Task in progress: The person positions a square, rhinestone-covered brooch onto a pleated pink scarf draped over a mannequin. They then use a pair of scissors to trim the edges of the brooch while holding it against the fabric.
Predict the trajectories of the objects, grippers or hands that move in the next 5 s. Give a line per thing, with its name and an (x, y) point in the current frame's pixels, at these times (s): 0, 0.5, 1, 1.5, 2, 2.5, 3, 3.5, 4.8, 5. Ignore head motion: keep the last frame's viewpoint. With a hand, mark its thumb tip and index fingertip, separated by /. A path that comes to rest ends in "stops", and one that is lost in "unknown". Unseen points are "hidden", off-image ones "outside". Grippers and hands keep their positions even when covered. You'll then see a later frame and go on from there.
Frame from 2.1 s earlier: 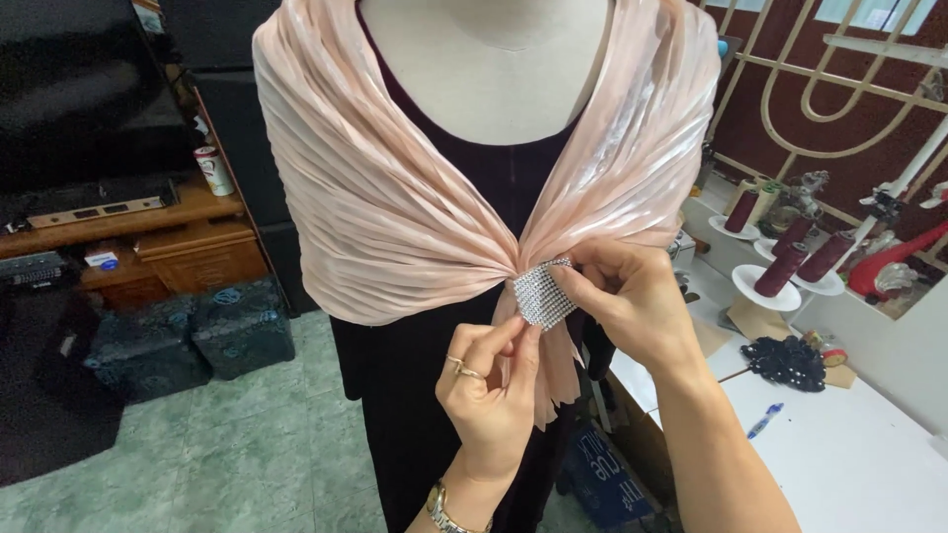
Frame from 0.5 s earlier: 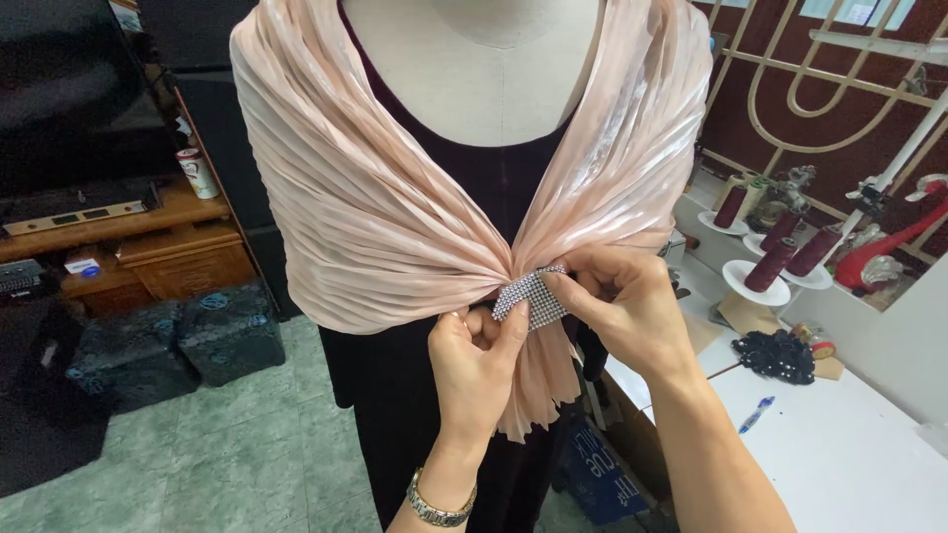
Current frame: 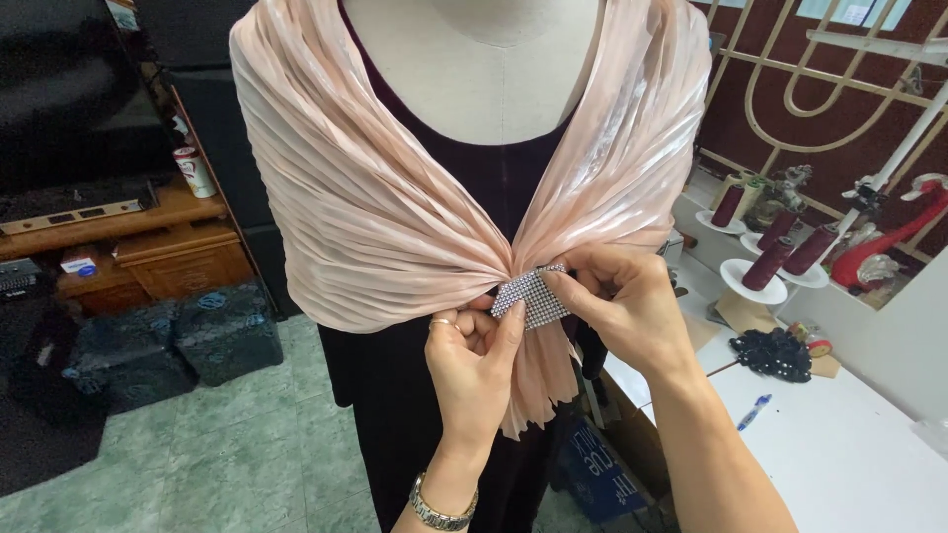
silver rhinestone mesh brooch: (532, 298) (534, 298) (539, 299) (548, 308) (553, 293) stops
left hand: (518, 307)/(495, 313) (521, 315)/(506, 321) (525, 315)/(509, 325) (532, 326)/(521, 336) (526, 321)/(520, 322) (520, 318)/(516, 318) stops
right hand: (549, 274)/(556, 290) (548, 276)/(554, 289) (555, 279)/(561, 282) (566, 288)/(572, 293) (570, 269)/(574, 269) stops

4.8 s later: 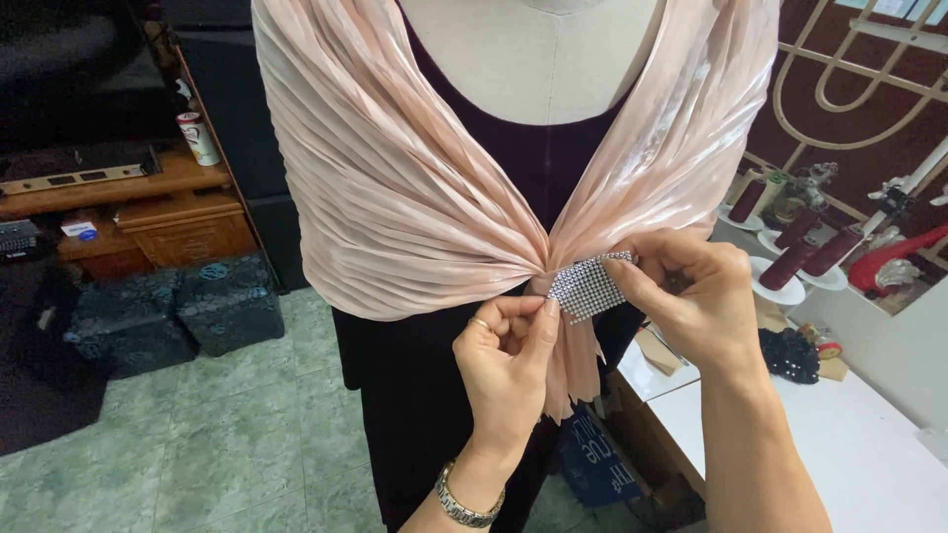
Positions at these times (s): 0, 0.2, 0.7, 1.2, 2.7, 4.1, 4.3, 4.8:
silver rhinestone mesh brooch: (590, 287) (591, 287) (590, 285) (590, 286) (591, 285) (620, 355) (651, 379) (699, 411)
left hand: (552, 307)/(547, 310) (553, 308)/(548, 310) (552, 307)/(548, 309) (552, 305)/(548, 309) (553, 305)/(549, 306) (571, 362)/(565, 362) (598, 383)/(596, 383) (682, 415)/(678, 419)
right hand: (609, 261)/(617, 266) (611, 262)/(618, 263) (610, 258)/(619, 265) (610, 260)/(618, 264) (614, 258)/(621, 265) (649, 347)/(645, 355) (684, 373)/(681, 381) (729, 429)/(695, 403)

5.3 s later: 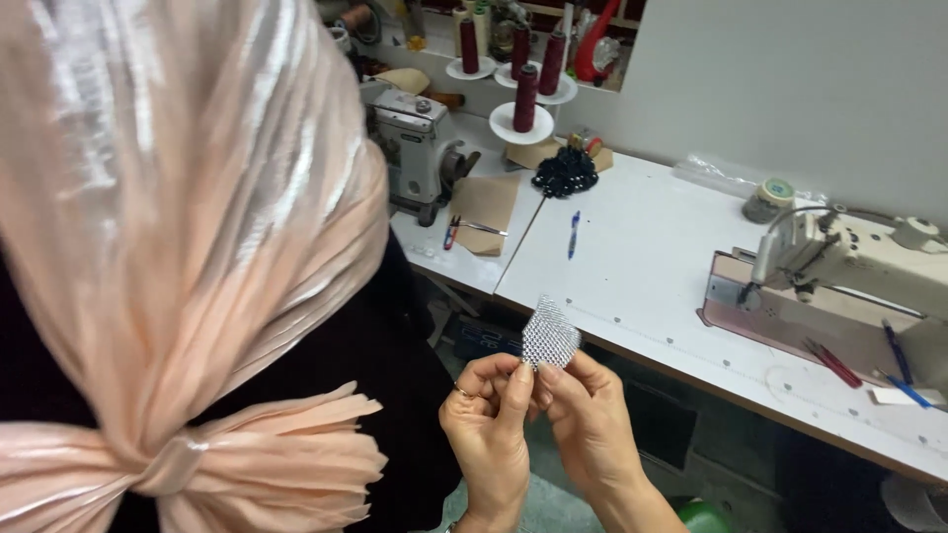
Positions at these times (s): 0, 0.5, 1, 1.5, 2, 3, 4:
silver rhinestone mesh brooch: (550, 335) (658, 319) (809, 282) (830, 272) (736, 252) (281, 417) (261, 415)
left hand: (525, 367)/(526, 367) (621, 349)/(620, 348) (798, 302)/(788, 306) (825, 293)/(808, 299) (717, 280)/(711, 284) (224, 497)/(231, 481) (206, 512)/(212, 493)
right hand: (551, 370)/(532, 370) (629, 345)/(634, 350) (794, 312)/(772, 301) (821, 301)/(804, 292) (714, 281)/(707, 284) (288, 402)/(310, 390) (263, 389)/(280, 377)

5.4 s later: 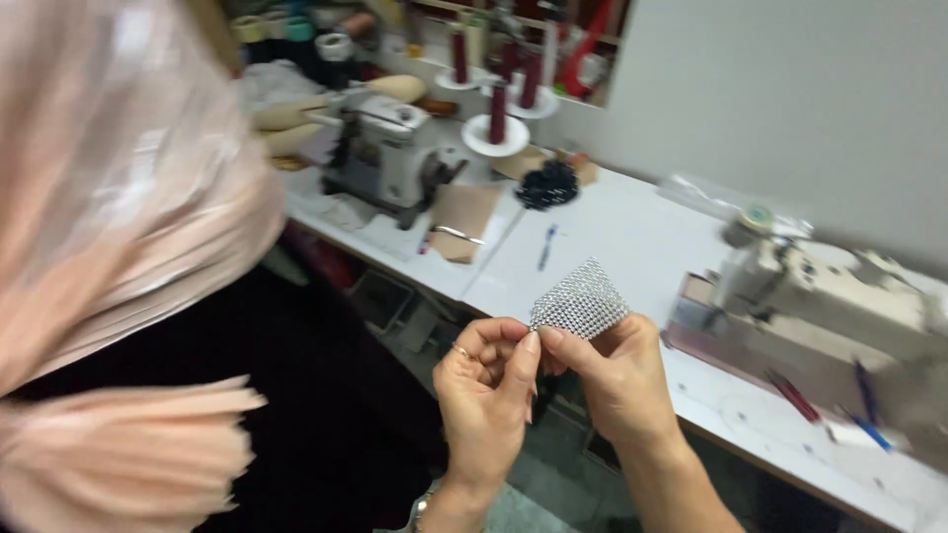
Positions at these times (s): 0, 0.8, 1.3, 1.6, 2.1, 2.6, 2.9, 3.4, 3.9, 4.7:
silver rhinestone mesh brooch: (579, 302) (759, 334) (776, 358) (737, 369) (754, 396) (774, 407) (797, 392) (734, 343) (578, 301) (539, 302)
large green-handled scissors: hidden hidden hidden outside outside outside outside outside (686, 468) (642, 448)
left hand: (532, 338)/(527, 341) (749, 363)/(720, 360) (768, 378)/(752, 379) (730, 383)/(724, 389) (747, 411)/(735, 406) (767, 422)/(758, 420) (794, 407)/(788, 414) (734, 364)/(731, 368) (583, 319)/(577, 338) (547, 321)/(533, 340)
right hand: (544, 333)/(552, 342) (749, 372)/(760, 380) (826, 390)/(819, 385) outside outside outside outside outside (696, 506)/(676, 505) (645, 484)/(648, 493)

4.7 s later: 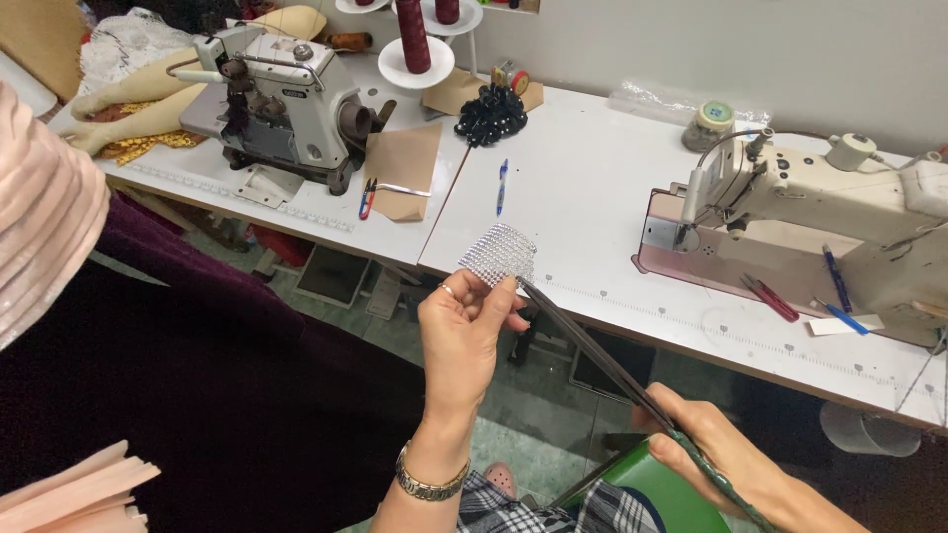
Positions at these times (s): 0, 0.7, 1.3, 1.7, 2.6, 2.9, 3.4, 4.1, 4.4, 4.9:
silver rhinestone mesh brooch: (499, 258) (499, 261) (504, 254) (505, 255) (518, 263) (520, 266) (523, 268) (527, 270) stops
left hand: (513, 279)/(501, 305) (510, 283)/(499, 307) (504, 274)/(496, 272) (503, 276)/(497, 283) (516, 285)/(514, 288) (519, 288)/(519, 292) (516, 291)/(515, 304) (518, 292)/(521, 303) (525, 295)/(528, 303) (530, 300)/(532, 295)
right hand: (650, 439)/(653, 442) (643, 425)/(665, 438) (652, 431)/(672, 440) (650, 431)/(668, 440) (648, 435)/(660, 444) (648, 435)/(661, 444) (648, 433)/(658, 445) (655, 439)/(667, 449) stops

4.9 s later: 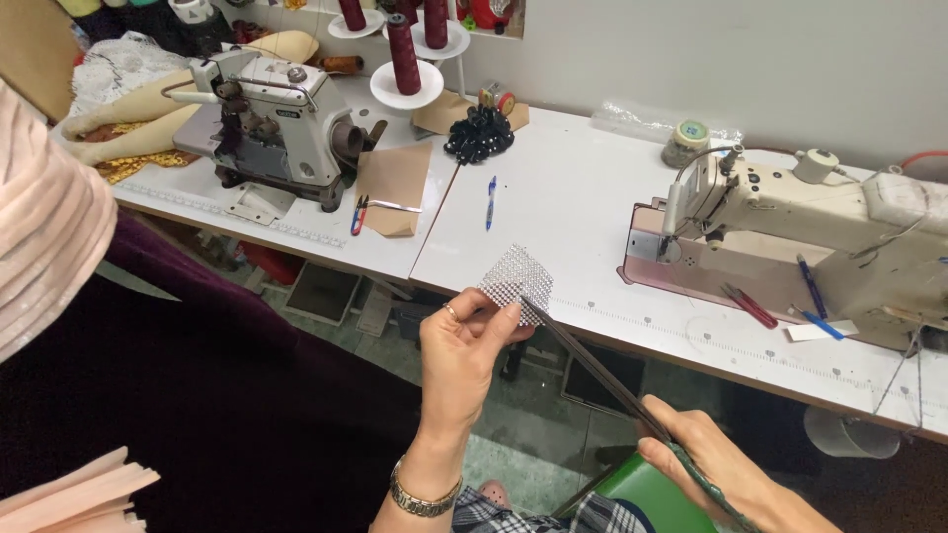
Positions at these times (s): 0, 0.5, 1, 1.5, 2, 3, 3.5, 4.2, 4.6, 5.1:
silver rhinestone mesh brooch: (517, 283) (454, 278) (404, 309) (418, 381) outside outside outside outside outside outside
large green-handled scissors: (637, 410) (604, 403) (546, 325) (495, 319) (432, 464) outside outside outside outside outside
left hand: (518, 308)/(520, 303) (451, 296)/(446, 315) (383, 315)/(389, 305) (404, 374)/(410, 369) outside outside outside outside outside outside
right hand: (639, 441)/(657, 454) (611, 446)/(625, 454) (524, 359)/(518, 372) (442, 372)/(463, 369) outside outside outside outside outside outside

